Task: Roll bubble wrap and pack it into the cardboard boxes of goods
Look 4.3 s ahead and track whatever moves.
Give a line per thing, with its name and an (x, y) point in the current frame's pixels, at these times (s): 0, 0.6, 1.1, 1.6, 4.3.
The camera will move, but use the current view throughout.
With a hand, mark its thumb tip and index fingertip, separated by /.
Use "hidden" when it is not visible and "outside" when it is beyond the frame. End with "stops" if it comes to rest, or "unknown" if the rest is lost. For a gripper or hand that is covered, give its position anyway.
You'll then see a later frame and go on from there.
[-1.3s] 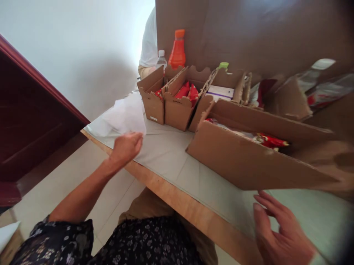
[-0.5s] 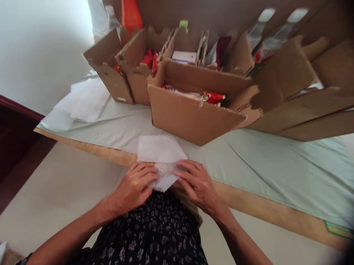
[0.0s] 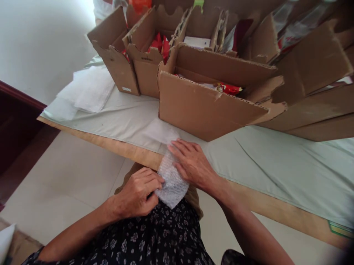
cardboard box with red and yellow snack bag: (213, 93) (213, 93) (213, 93) (213, 93) (221, 78)
bubble wrap sheet: (170, 166) (181, 168) (181, 160) (181, 160) hidden
left hand: (155, 189)/(162, 192) (161, 208)/(161, 218) (169, 169)/(176, 155) (177, 169)/(179, 155) (196, 111)/(212, 110)
right hand: (175, 160)/(166, 150) (207, 183)/(201, 165) (194, 182)/(200, 166) (197, 188)/(187, 180) (210, 109)/(221, 114)

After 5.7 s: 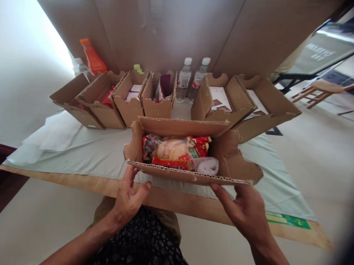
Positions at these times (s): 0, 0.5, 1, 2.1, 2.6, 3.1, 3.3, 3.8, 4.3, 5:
cardboard box with red and yellow snack bag: (185, 151) (207, 148) (205, 135) (187, 89) stops
cardboard box with maroon and white pouch: (159, 97) (159, 97) (159, 97) (159, 97) (152, 109) (190, 160) (168, 136) (159, 119) stops
bubble wrap sheet: hidden hidden hidden hidden hidden hidden hidden hidden (56, 127) (116, 176)
left hand: (147, 178)/(143, 160) (175, 141)/(170, 125) (183, 145)/(181, 128) (143, 156)/(153, 161) (133, 159)/(137, 155) (145, 168)/(145, 150) (136, 157)/(134, 144) (110, 146)/(111, 136) (53, 137)/(46, 136) unknown
right hand: (211, 182)/(214, 180) (203, 195)/(210, 190) (194, 185)/(204, 170) (176, 127)/(177, 113) (167, 127)/(166, 128) (200, 197)/(206, 185) (181, 161)/(186, 155) (175, 161)/(179, 154) (173, 161)/(176, 158) (133, 185)/(122, 169)

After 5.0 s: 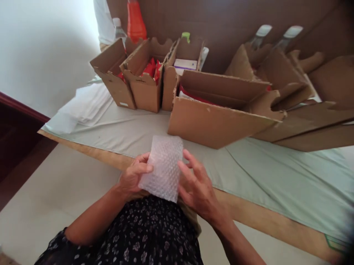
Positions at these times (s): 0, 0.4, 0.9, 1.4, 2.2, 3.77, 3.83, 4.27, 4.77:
cardboard box with maroon and white pouch: (221, 109) (221, 109) (221, 109) (221, 109) (221, 109) (230, 108) (227, 108) (229, 107) (221, 108)
bubble wrap sheet: (164, 167) (171, 163) (171, 165) (167, 163) (167, 163) hidden (304, 66) (247, 86) (212, 99)
right hand: (178, 180)/(180, 163) (181, 187)/(171, 180) (188, 184)/(189, 170) (170, 188)/(166, 179) (173, 179)/(166, 174) unknown

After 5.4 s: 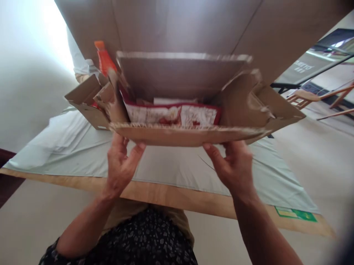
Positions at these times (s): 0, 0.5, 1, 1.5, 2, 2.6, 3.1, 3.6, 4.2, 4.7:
cardboard box with red and yellow snack bag: (199, 95) (199, 95) (199, 95) (199, 95) (199, 95) (199, 95) (203, 108) (206, 97) stops
cardboard box with maroon and white pouch: (183, 103) (183, 143) (193, 131) (189, 127) (179, 114) (177, 103) (177, 102) (176, 104) (180, 90) (180, 90)
cardboard box with white and purple packs: (149, 96) (149, 96) (149, 96) (149, 96) (149, 96) (149, 96) (149, 96) (149, 96) (147, 101) (152, 142)
left hand: (143, 142)/(137, 128) (153, 157)/(151, 143) (161, 133)/(156, 118) (166, 123)/(164, 114) (156, 122)/(163, 121) (162, 128)/(163, 125) (160, 127)/(161, 127) (160, 128)/(157, 125) (143, 127)/(139, 122) (120, 155)/(111, 144)
right hand: (204, 142)/(210, 142) (203, 166)/(207, 167) (197, 166)/(205, 153) (175, 176)/(186, 157) (163, 158)/(166, 140) (183, 128)/(182, 119) (208, 118)/(209, 114) (178, 107)/(180, 108) (148, 101)/(149, 103) (189, 156)/(182, 162)

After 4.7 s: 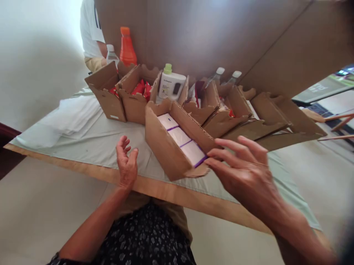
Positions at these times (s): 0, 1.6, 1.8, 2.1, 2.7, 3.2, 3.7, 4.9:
cardboard box with white and purple packs: (178, 140) hidden (207, 131) stops
bubble wrap sheet: hidden (77, 113) (74, 114) (63, 121) (161, 157) (156, 161) (174, 174) (174, 173)
left hand: (135, 149)/(126, 137) (68, 120)/(68, 120) (61, 118)/(62, 118) (56, 114)/(56, 113) (170, 176)/(170, 167) (150, 143)/(145, 127) (151, 175)/(151, 174) (146, 159)/(149, 159)

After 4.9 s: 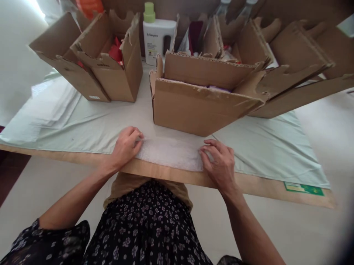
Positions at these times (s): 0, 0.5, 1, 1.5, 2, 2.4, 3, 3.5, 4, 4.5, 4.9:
bubble wrap sheet: (169, 151) (166, 150) (163, 146) (154, 161) (157, 161) (164, 161) (160, 162) (163, 160) (162, 157) (162, 152) (164, 150)
left hand: (138, 140)/(142, 139) (135, 139)/(136, 141) (121, 142)/(119, 143) (119, 180)/(128, 168) (152, 166)/(153, 148) (152, 167)/(153, 148) (147, 192)/(153, 168) (124, 169)/(129, 167) (131, 154)/(125, 151) (126, 148)/(124, 151) (146, 161)/(148, 146)
right hand: (203, 149)/(201, 150) (202, 149)/(199, 145) (198, 149)/(192, 150) (186, 192)/(180, 174) (159, 167)/(159, 149) (180, 166)/(179, 149) (199, 187)/(190, 175) (200, 167)/(197, 167) (194, 153)/(199, 147) (197, 147)/(200, 153) (181, 160)/(178, 146)

